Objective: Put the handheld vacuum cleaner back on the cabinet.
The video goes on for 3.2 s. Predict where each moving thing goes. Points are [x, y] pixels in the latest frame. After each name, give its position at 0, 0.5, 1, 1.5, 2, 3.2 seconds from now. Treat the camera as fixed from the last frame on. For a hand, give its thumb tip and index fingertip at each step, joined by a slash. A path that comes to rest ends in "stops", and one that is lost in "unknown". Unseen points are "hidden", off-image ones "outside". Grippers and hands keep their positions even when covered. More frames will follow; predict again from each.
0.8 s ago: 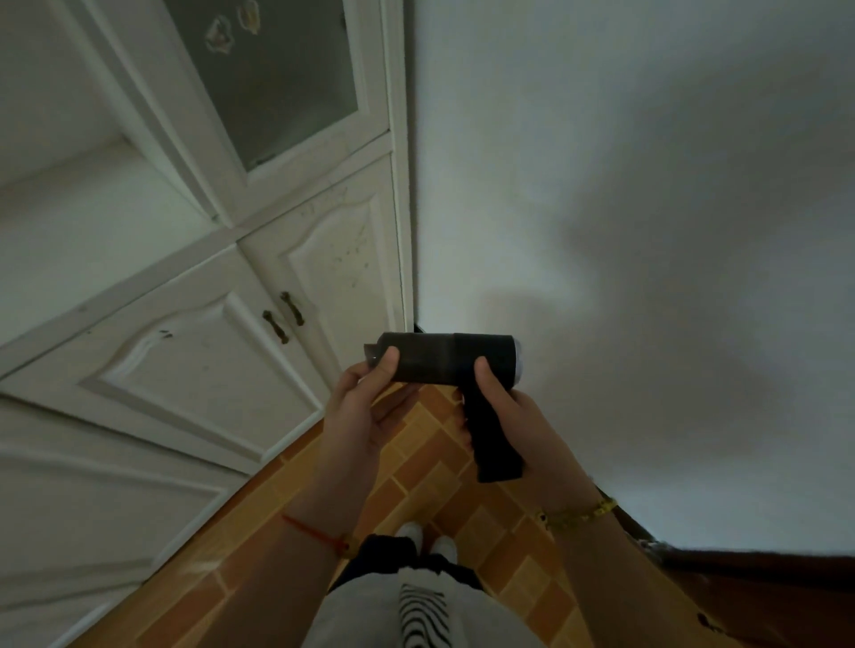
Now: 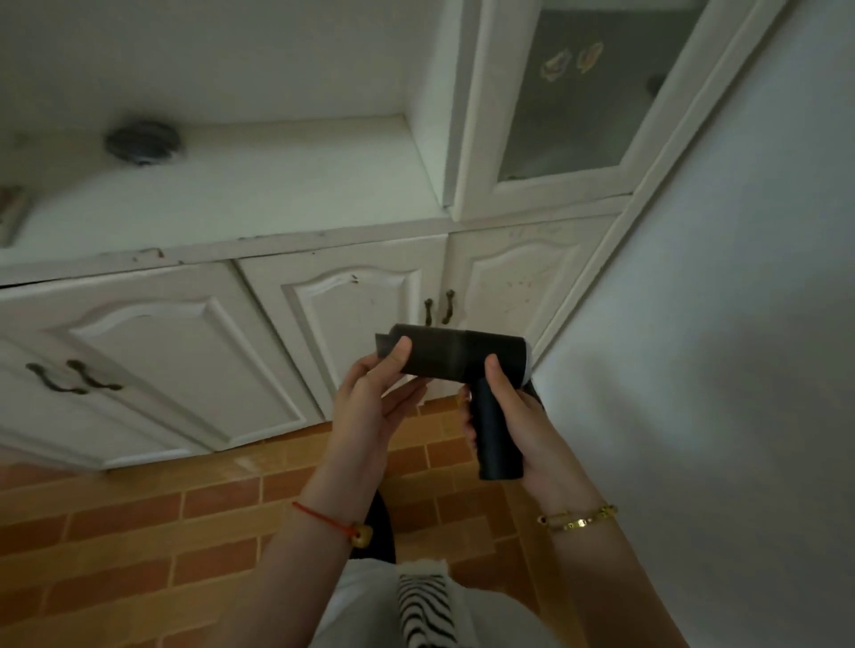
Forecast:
black handheld vacuum cleaner: [473, 361] [347, 209] [329, 125] [350, 90] [368, 93] [380, 103]
left hand: [410, 346]/[407, 356] [288, 192]/[295, 215] [280, 109]/[280, 129] [305, 87]/[303, 103] [327, 104]/[333, 103] [334, 111]/[333, 105]
right hand: [478, 359]/[456, 398] [352, 209]/[344, 244] [334, 141]/[340, 152] [353, 102]/[363, 109] [374, 109]/[384, 115] [380, 114]/[402, 120]

